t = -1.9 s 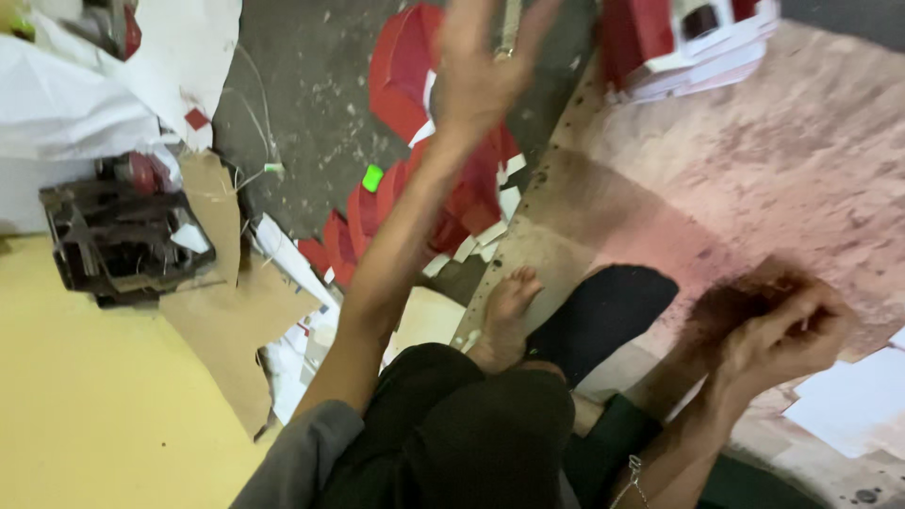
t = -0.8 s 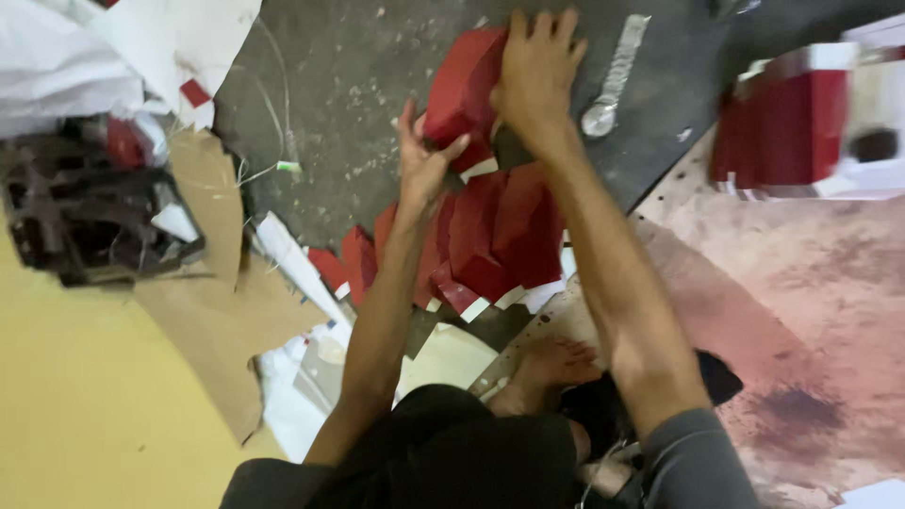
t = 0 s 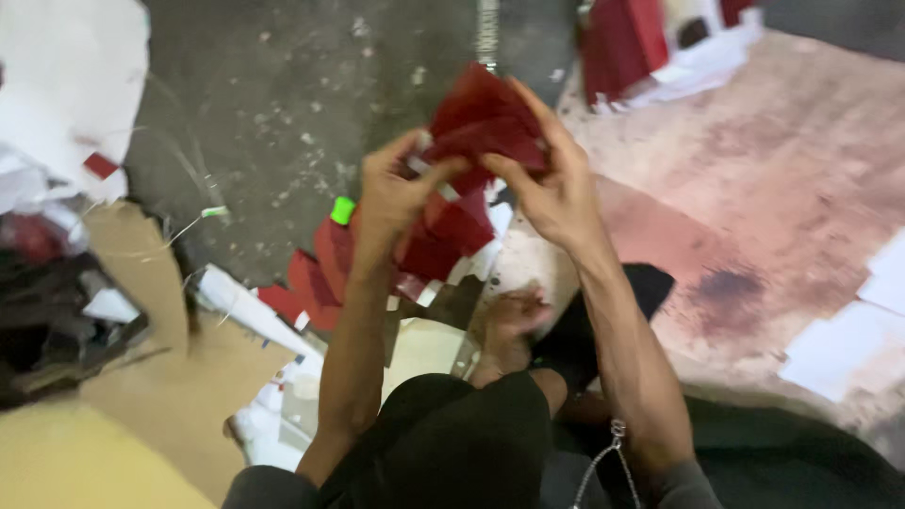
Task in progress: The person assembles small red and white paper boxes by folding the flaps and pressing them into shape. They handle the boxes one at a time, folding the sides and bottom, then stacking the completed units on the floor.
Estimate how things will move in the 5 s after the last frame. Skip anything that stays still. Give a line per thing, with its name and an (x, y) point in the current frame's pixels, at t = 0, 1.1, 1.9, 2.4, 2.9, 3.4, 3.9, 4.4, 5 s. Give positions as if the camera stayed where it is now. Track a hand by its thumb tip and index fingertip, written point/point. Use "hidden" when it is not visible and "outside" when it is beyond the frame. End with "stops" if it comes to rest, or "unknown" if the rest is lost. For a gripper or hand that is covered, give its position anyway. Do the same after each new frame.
stack of red paper box blanks: (481, 124) (715, 276) (669, 281) (740, 279) (677, 240) (683, 233) (716, 246) (719, 285) (677, 244)
left hand: (458, 157)/(442, 120) (666, 289)/(679, 250) (655, 292)/(672, 267) (685, 280)/(712, 248) (676, 264)/(706, 205) (675, 221)/(687, 189) (697, 257)/(709, 233) (694, 291)/(707, 267) (655, 256)/(677, 212)
right hand: (490, 159)/(511, 87) (694, 299)/(743, 278) (711, 280)/(730, 304) (836, 332)/(856, 315) (692, 259)/(755, 218) (690, 283)/(798, 272) (732, 266)/(758, 235) (821, 351)/(736, 272) (654, 282)/(732, 235)

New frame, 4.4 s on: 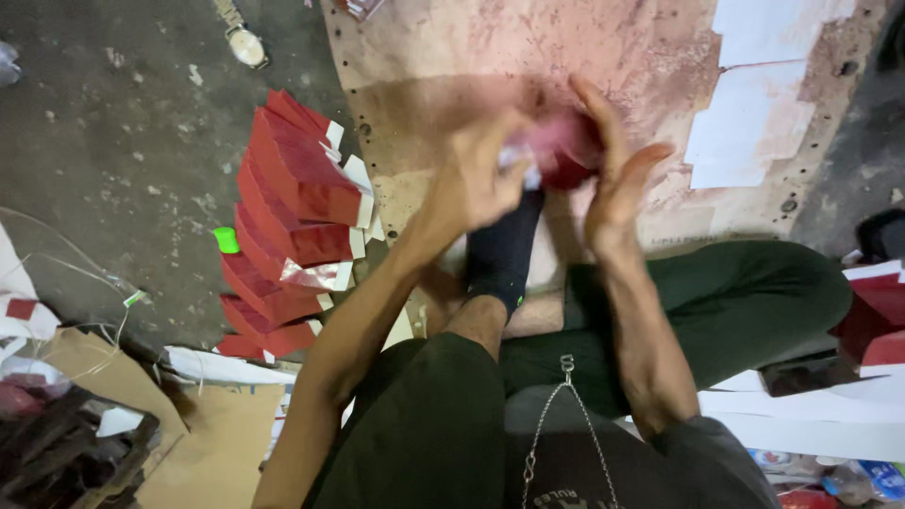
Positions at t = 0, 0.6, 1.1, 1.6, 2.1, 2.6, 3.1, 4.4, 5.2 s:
stack of red paper box blanks: (559, 146) (520, 123) (536, 128) (541, 140) (569, 156) (554, 181) (601, 150) (553, 121) (542, 116)
left hand: (543, 164)/(542, 133) (510, 145)/(497, 92) (521, 143)/(518, 109) (529, 148)/(545, 145) (536, 159)/(544, 148) (531, 188)/(535, 169) (550, 167)/(583, 120) (532, 121)/(528, 81) (529, 118)/(520, 87)
right hand: (663, 165)/(575, 123) (508, 174)/(550, 87) (562, 123)/(611, 68) (561, 135)/(591, 86) (571, 127)/(609, 81) (593, 135)/(599, 102) (711, 143)/(707, 99) (542, 154)/(612, 80) (549, 156)/(622, 109)

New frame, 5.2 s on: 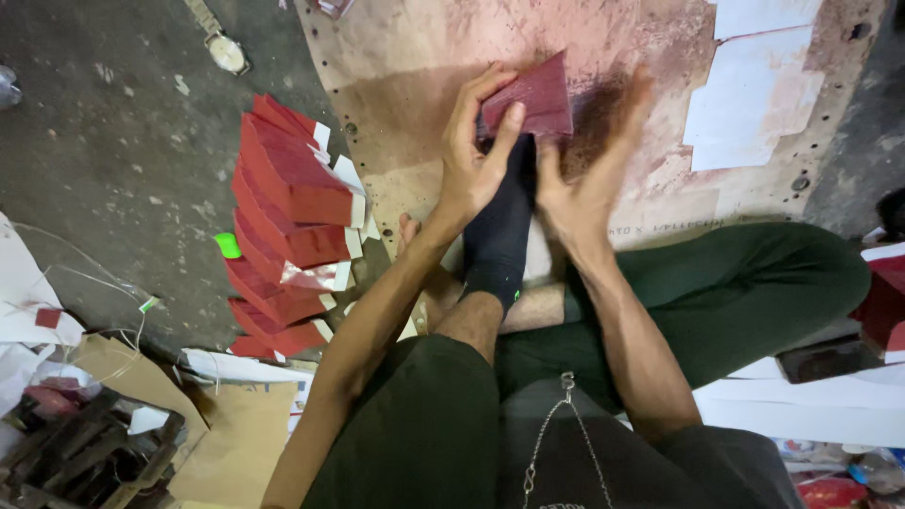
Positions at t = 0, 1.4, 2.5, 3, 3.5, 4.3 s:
left hand: (518, 104)/(506, 71) (528, 89)/(511, 72) (524, 87)/(514, 78) (526, 86)/(513, 84) (522, 86)/(510, 90) (526, 90)/(512, 95)
right hand: (543, 142)/(614, 86) (544, 127)/(549, 95) (539, 129)/(544, 90) (534, 134)/(547, 90) (535, 132)/(536, 90) (534, 141)/(546, 104)

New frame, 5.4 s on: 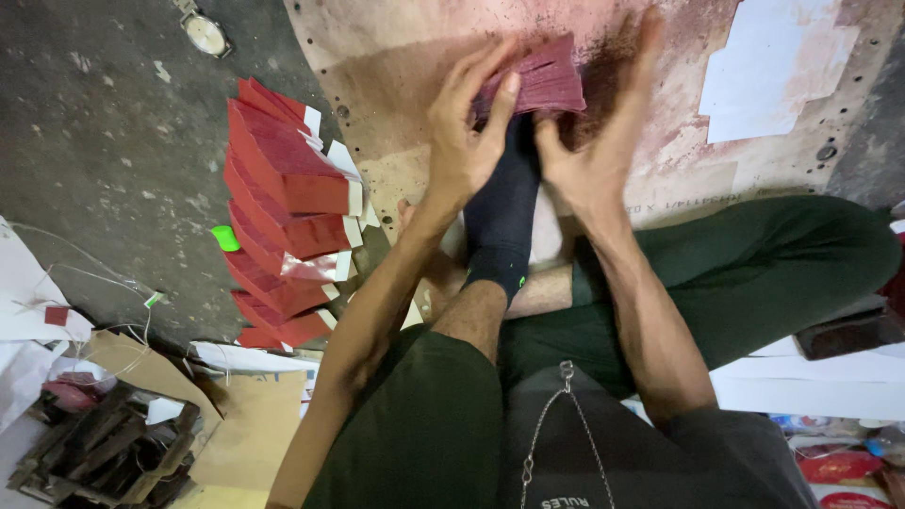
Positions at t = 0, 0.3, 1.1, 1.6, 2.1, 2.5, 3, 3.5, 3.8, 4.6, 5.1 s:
stack of red paper box blanks: (537, 81) (533, 81) (535, 70) (541, 60) (522, 62) (491, 66) stops
thin bunch of red paper box blanks: hidden hidden hidden hidden hidden (504, 111) (528, 101) (527, 117) (546, 129) (532, 153) (530, 162)
left hand: (520, 74)/(512, 45) (523, 98)/(500, 43) (524, 88)/(510, 52) (523, 89)/(505, 43) (531, 68)/(490, 27) (506, 104)/(494, 76) (507, 121)/(504, 79) (504, 131)/(507, 72) (499, 145)/(511, 99) (490, 157)/(508, 119) (500, 165)/(521, 130)
right hand: (536, 117)/(627, 39) (537, 144)/(575, 91) (562, 115)/(586, 81) (569, 87)/(642, 20) (580, 60)/(593, 34) (548, 133)/(554, 128) (559, 128)/(567, 114) (545, 134)/(558, 117) (572, 120)/(575, 81) (575, 159)/(569, 132) (553, 161)/(565, 112)

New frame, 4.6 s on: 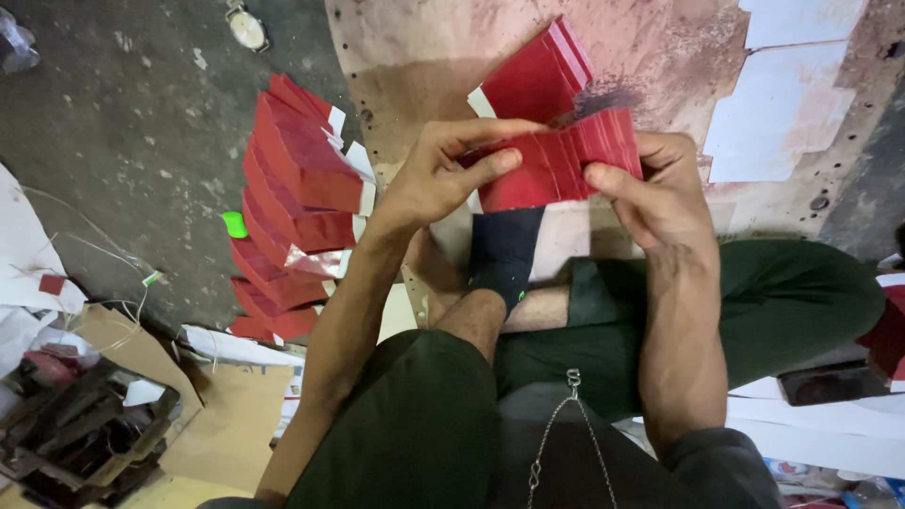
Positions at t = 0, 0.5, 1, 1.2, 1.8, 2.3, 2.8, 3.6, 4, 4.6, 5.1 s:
thin bunch of red paper box blanks: (554, 164) (552, 173) (545, 173) (546, 173) (547, 151) (550, 140) (550, 146) (540, 175) (541, 155) (529, 144) hidden
left hand: (514, 163)/(535, 130) (521, 173)/(543, 143) (510, 168)/(529, 142) (508, 172)/(526, 145) (517, 150)/(531, 122) (512, 148)/(525, 116) (515, 155)/(530, 125) (514, 169)/(531, 145) (511, 157)/(525, 129) (492, 140)/(502, 111) (507, 101)/(485, 60)
right hand: (594, 174)/(590, 149) (576, 173)/(592, 127) (573, 190)/(582, 158) (578, 197)/(583, 165) (578, 165)/(584, 152) (589, 165)/(586, 146) (588, 162)/(607, 138) (579, 188)/(591, 169) (569, 173)/(577, 151) (574, 143)/(595, 113) (521, 100)/(577, 24)

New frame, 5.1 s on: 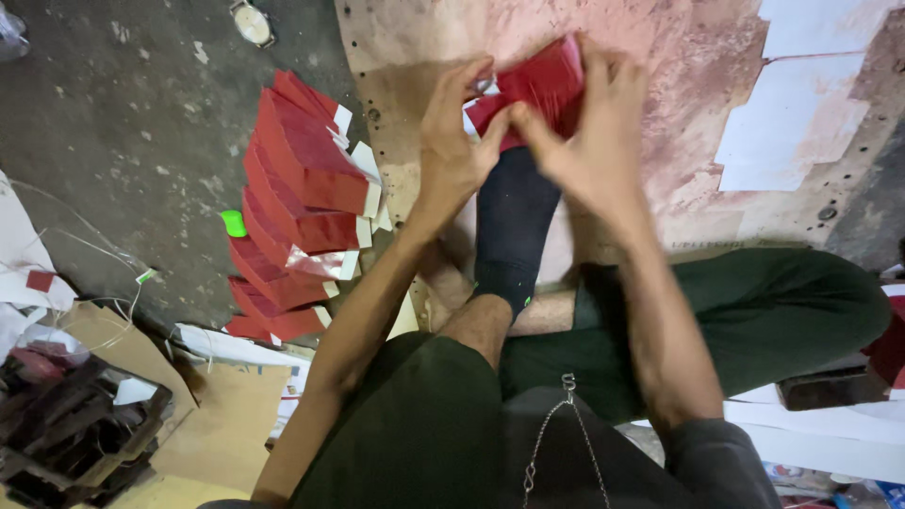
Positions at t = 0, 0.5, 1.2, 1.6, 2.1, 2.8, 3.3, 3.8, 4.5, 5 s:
stack of red paper box blanks: (534, 88) (570, 93) (540, 106) (569, 86) (581, 104) (561, 108) (571, 113) (538, 117) (535, 143) (541, 122)
left hand: (514, 109)/(492, 68) (543, 124)/(540, 64) (544, 120)/(566, 56) (540, 126)/(538, 45) (556, 114)/(556, 67) (522, 111)/(538, 69) (529, 134)/(531, 88) (519, 99)/(522, 76) (530, 131)/(513, 78) (546, 124)/(524, 60)
right hand: (527, 108)/(585, 33) (592, 130)/(636, 60) (572, 133)/(616, 52) (566, 142)/(656, 73) (591, 102)/(673, 41) (562, 140)/(580, 60) (562, 142)/(624, 60) (518, 159)/(553, 94) (639, 124)/(637, 104) (557, 147)/(656, 87)

